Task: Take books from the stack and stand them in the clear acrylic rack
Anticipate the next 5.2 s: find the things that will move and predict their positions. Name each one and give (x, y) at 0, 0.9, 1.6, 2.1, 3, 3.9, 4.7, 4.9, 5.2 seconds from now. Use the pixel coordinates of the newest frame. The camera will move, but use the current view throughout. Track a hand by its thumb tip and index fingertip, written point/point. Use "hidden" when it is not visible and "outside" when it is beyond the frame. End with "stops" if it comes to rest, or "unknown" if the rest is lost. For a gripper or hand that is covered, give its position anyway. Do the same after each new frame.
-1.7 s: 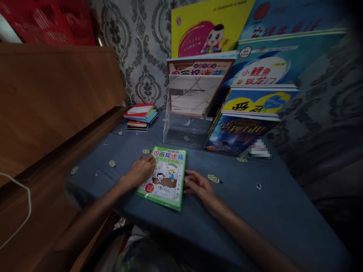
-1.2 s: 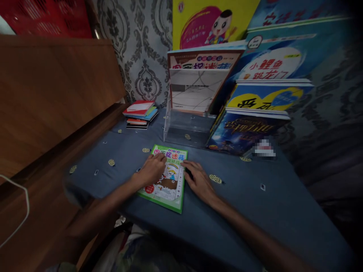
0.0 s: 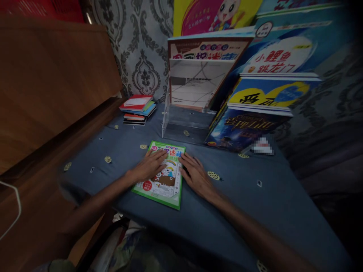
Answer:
green picture book: (162, 173) (161, 172) (161, 173) (162, 172) (160, 172) (164, 171) (139, 156) stops
left hand: (165, 165)/(169, 156) (154, 155)/(158, 147) (152, 146)/(156, 140) (154, 153)/(157, 144) (170, 213)/(177, 184) (184, 189)/(187, 166) (153, 167)/(153, 163) (153, 166)/(152, 164) (151, 163)/(151, 164)
right hand: (181, 169)/(175, 159) (173, 211)/(161, 197) (143, 169)/(137, 164) (166, 156)/(164, 147) (166, 155)/(164, 147) (182, 140)/(173, 139) (174, 156)/(166, 153) (175, 156)/(167, 152) (177, 155)/(169, 150)

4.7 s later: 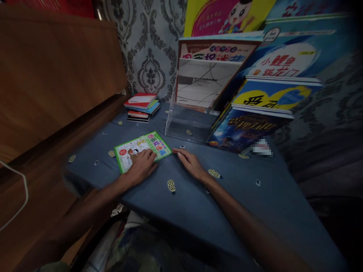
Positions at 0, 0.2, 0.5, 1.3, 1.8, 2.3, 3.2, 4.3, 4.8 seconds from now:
green picture book: (143, 151) (144, 151) (144, 151) (143, 150) (143, 152) (154, 154) stops
left hand: (156, 162)/(157, 159) (156, 161)/(156, 159) (154, 159)/(155, 160) (154, 153)/(152, 157) (141, 150)/(140, 150) (140, 166)/(144, 155) (146, 170)/(152, 168) unknown
right hand: (177, 153)/(170, 150) (178, 152)/(170, 149) (180, 151)/(173, 146) (181, 153)/(174, 143) (172, 159)/(166, 153) (175, 149)/(172, 142) (170, 166)/(163, 160) (161, 190)/(154, 185) (160, 190)/(155, 185)

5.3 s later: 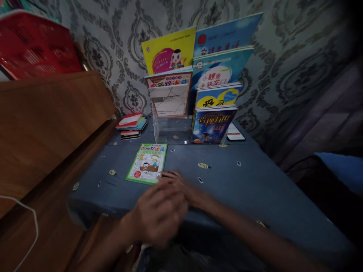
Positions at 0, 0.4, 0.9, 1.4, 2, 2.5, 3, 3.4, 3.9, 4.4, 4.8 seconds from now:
green picture book: (149, 162) (149, 161) (150, 163) (171, 177) (171, 176) (170, 175) (170, 175) (170, 176) (170, 177) (174, 170) (171, 145)
left hand: (177, 211)/(187, 199) (161, 162)/(164, 154) (146, 152)/(147, 147) (160, 165)/(162, 156) (162, 164)/(162, 156) (162, 164)/(163, 156) (169, 181)/(167, 169) (167, 179)/(164, 167) (156, 161)/(154, 156) (162, 146)/(163, 149) (158, 131)/(162, 127)
right hand: (162, 191)/(156, 187) (162, 191)/(156, 188) (164, 186)/(159, 183) (164, 169)/(162, 159) (172, 166)/(174, 153) (170, 195)/(170, 174) (170, 196)/(170, 175) (175, 190)/(174, 173) (184, 177)/(182, 169) (182, 169)/(186, 156) (173, 144)/(185, 128)

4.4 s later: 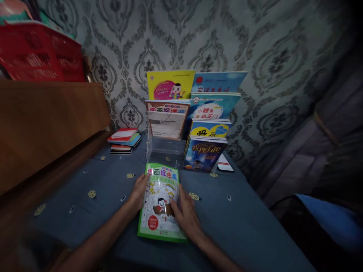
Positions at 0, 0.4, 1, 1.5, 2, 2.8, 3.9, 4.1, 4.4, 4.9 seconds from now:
green picture book: (162, 199) (163, 172) (161, 174) (162, 173) (161, 171) (166, 121) (168, 118) stops
left hand: (153, 170)/(153, 173) (152, 156)/(156, 150) (156, 177)/(151, 162) (157, 177)/(152, 162) (157, 175)/(152, 164) (157, 127)/(150, 120) (155, 117)/(152, 113) (154, 115)/(152, 110) (153, 110)/(153, 113) (153, 110)/(153, 113)
right hand: (171, 198)/(176, 183) (165, 171)/(178, 155) (169, 183)/(181, 166) (170, 182)/(182, 164) (171, 180)/(182, 162) (181, 133)/(183, 120) (185, 115)/(188, 95) (185, 116)/(186, 98) (179, 121)/(175, 108) (178, 125)/(175, 115)

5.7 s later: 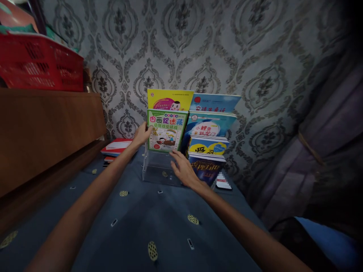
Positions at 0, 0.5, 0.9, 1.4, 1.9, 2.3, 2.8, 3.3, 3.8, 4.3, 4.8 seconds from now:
red book with white text panel: (118, 146) (118, 146) (118, 146) (118, 146) (118, 146) (118, 148) (117, 156) (117, 182) (124, 197) (128, 220) (149, 241)
left hand: (152, 126)/(152, 127) (153, 131)/(151, 128) (149, 140)/(147, 134) (122, 157)/(119, 150) (120, 156)/(121, 151) (118, 157)/(120, 156) (118, 171)/(120, 170) (122, 198)/(122, 199) (120, 183)/(119, 176) (126, 201)/(127, 189) (145, 206)/(150, 194)
right hand: (172, 162)/(166, 153) (163, 190)/(158, 180) (158, 208)/(153, 198) (158, 210)/(153, 202) (159, 210)/(153, 202) (159, 210)/(153, 202) (158, 210)/(152, 202) (157, 210)/(152, 203) (156, 210)/(151, 203) (154, 209)/(149, 203) (155, 212)/(148, 206)

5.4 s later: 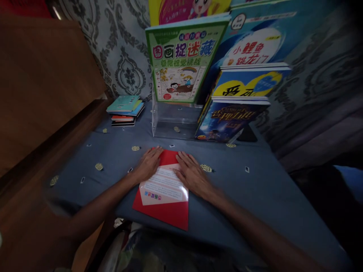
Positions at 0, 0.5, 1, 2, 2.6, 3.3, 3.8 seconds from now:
red book with white text panel: (164, 185) (164, 185) (164, 184) (167, 182) (171, 166) stops
left hand: (158, 159)/(165, 150) (168, 165)/(170, 154) (164, 162)/(162, 152) (178, 232)/(193, 211) (187, 201)/(197, 187) (172, 165)/(178, 157) (155, 162)/(159, 155)
right hand: (174, 169)/(173, 156) (178, 169)/(176, 157) (184, 162)/(178, 154) (186, 161)/(179, 153) (188, 161)/(179, 154) (187, 161)/(179, 154) (185, 165)/(178, 155)

